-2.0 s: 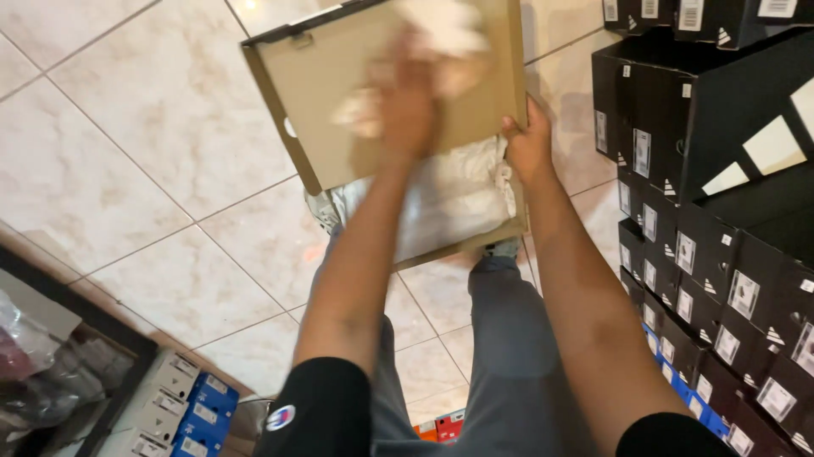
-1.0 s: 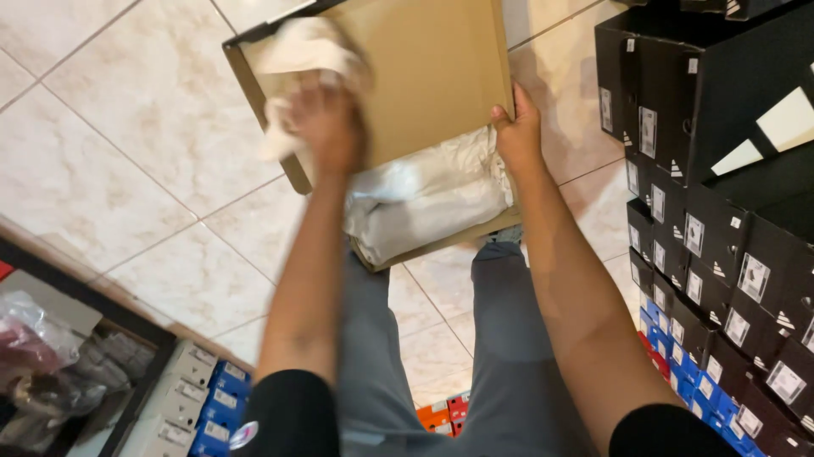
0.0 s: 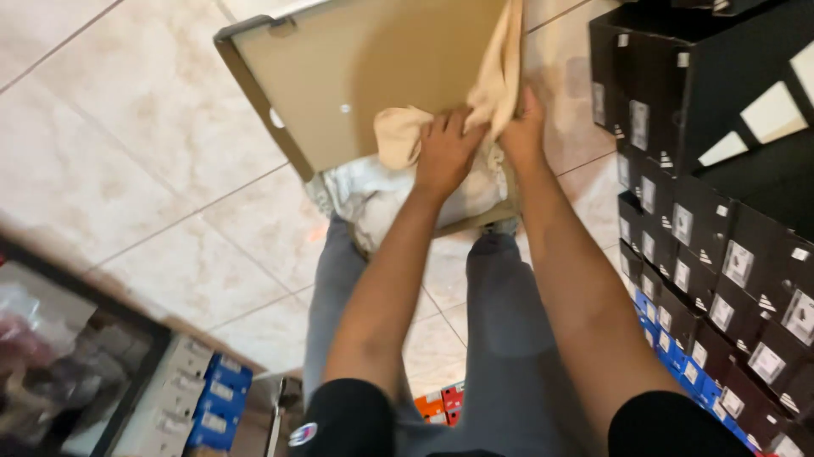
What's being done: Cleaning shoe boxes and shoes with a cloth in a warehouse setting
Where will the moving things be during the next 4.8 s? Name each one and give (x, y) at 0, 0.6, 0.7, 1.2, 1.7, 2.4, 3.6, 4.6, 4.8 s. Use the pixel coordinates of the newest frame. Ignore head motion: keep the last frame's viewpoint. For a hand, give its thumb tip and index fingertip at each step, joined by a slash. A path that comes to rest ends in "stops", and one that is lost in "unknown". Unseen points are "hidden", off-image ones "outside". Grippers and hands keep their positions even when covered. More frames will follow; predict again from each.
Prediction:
beige cleaning cloth: (464, 108) (371, 236) (358, 254) (356, 259) (521, 306) (687, 185) (482, 178) (480, 100) (386, 127)
black Adidas shoe box: (388, 127) (422, 182) (424, 178) (426, 185) (663, 204) (776, 130) hidden hidden hidden
black Adidas shoe box: hidden hidden hidden hidden (422, 153) (422, 153) (422, 153) (435, 167) (434, 156)
left hand: (474, 148)/(481, 129) (337, 253)/(318, 247) (370, 231)/(327, 204) (376, 222)/(357, 220) (548, 265)/(523, 254) (754, 152)/(693, 143) (461, 199)/(475, 181) (364, 141)/(355, 122) (357, 134)/(336, 114)
right hand: (494, 108)/(500, 88) (500, 165)/(528, 127) (494, 168)/(519, 138) (487, 166)/(507, 148) outside/(807, 141) outside (489, 216)/(496, 196) (451, 121)/(459, 94) (357, 118)/(366, 119)

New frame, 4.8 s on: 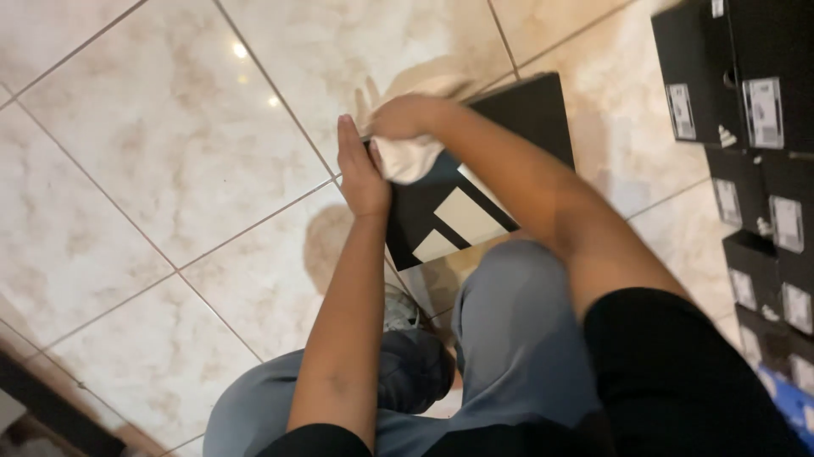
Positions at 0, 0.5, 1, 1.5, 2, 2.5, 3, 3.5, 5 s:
beige cleaning cloth: (410, 142) (514, 75) (516, 56) (567, 65) (574, 123) (558, 210) (520, 165) (499, 192) (387, 67)
black Adidas shoe box: (473, 175) (465, 180) (454, 179) (461, 177) (458, 172) (466, 165) (476, 88) (466, 75) (454, 134)
left hand: (372, 146)/(345, 121) (365, 144)/(360, 124) (361, 141)/(362, 135) (361, 143)/(364, 137) (362, 141)/(364, 136) (362, 146)/(362, 143) (419, 128)/(395, 108) (462, 162)/(426, 161) (347, 107)/(304, 50)
right hand: (373, 128)/(384, 137) (490, 111)/(474, 90) (466, 142)/(462, 102) (508, 113)/(525, 68) (520, 146)/(553, 98) (557, 190)/(564, 182) (518, 155)/(517, 147) (505, 181)/(502, 179) (368, 58)/(394, 5)

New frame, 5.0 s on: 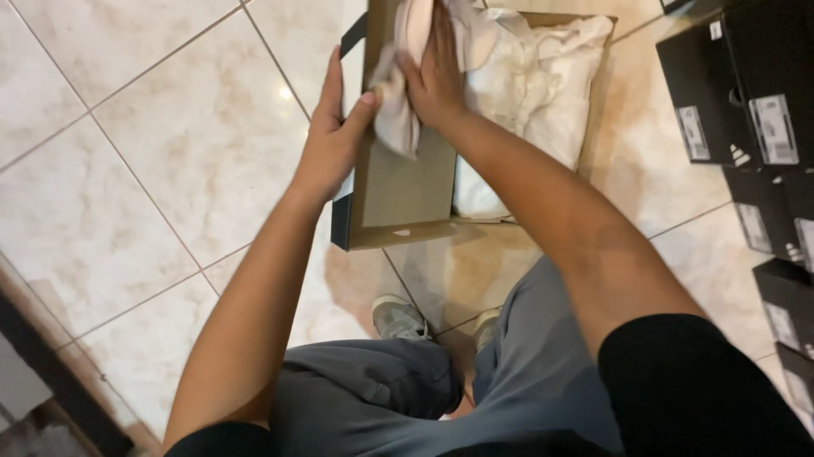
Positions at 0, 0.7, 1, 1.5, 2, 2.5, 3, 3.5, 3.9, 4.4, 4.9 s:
beige cleaning cloth: (410, 74) (389, 147) (419, 65) (715, 251) (577, 239) (694, 378) outside outside outside outside hidden
black Adidas shoe box: (464, 127) (458, 124) (456, 122) (535, 121) (532, 121) (648, 105) outside outside outside outside hidden
left hand: (368, 95)/(336, 48) (354, 92)/(330, 51) (364, 81)/(337, 37) (488, 119)/(486, 76) (496, 141)/(462, 128) (528, 183)/(465, 134) unknown
right hand: (394, 66)/(419, 19) (380, 213)/(371, 164) (425, 49)/(434, 13) (660, 173)/(679, 204) (562, 203)/(565, 198) (635, 330)/(631, 273) outside outside outside outside unknown

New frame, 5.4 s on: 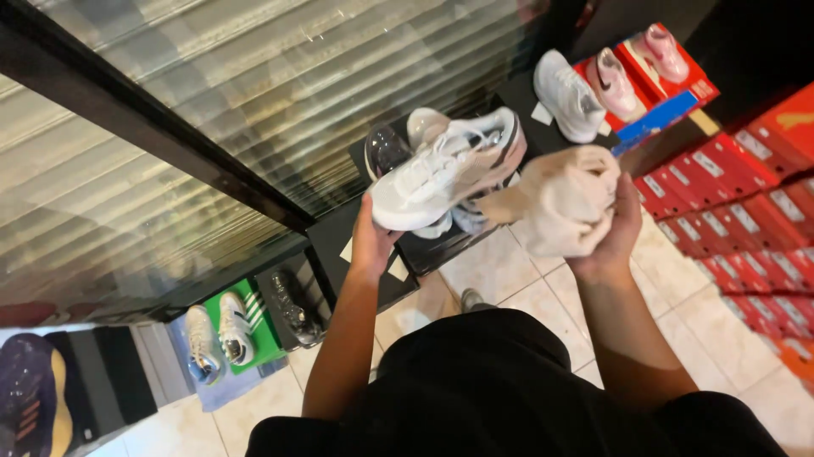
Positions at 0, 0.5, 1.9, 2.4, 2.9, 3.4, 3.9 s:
beige cleaning cloth: (566, 201) (425, 187) (380, 186) (352, 267) (347, 158) (360, 278) (386, 322)
white mesh sneaker in plastic wrap: (448, 169) (375, 197) (309, 233) (275, 227) (328, 234) (295, 236) (324, 339)
left hand: (365, 191)/(375, 189) (320, 280)/(313, 262) (229, 343)/(235, 316) (244, 333)/(243, 303) (269, 334)/(286, 307) (257, 343)/(256, 317) (207, 353)/(207, 313)
right hand: (627, 177)/(589, 161) (378, 253)/(366, 210) (375, 170)/(373, 156) (345, 213)/(340, 195) (338, 115)/(333, 112) (357, 261)/(345, 245) (353, 280)/(350, 298)

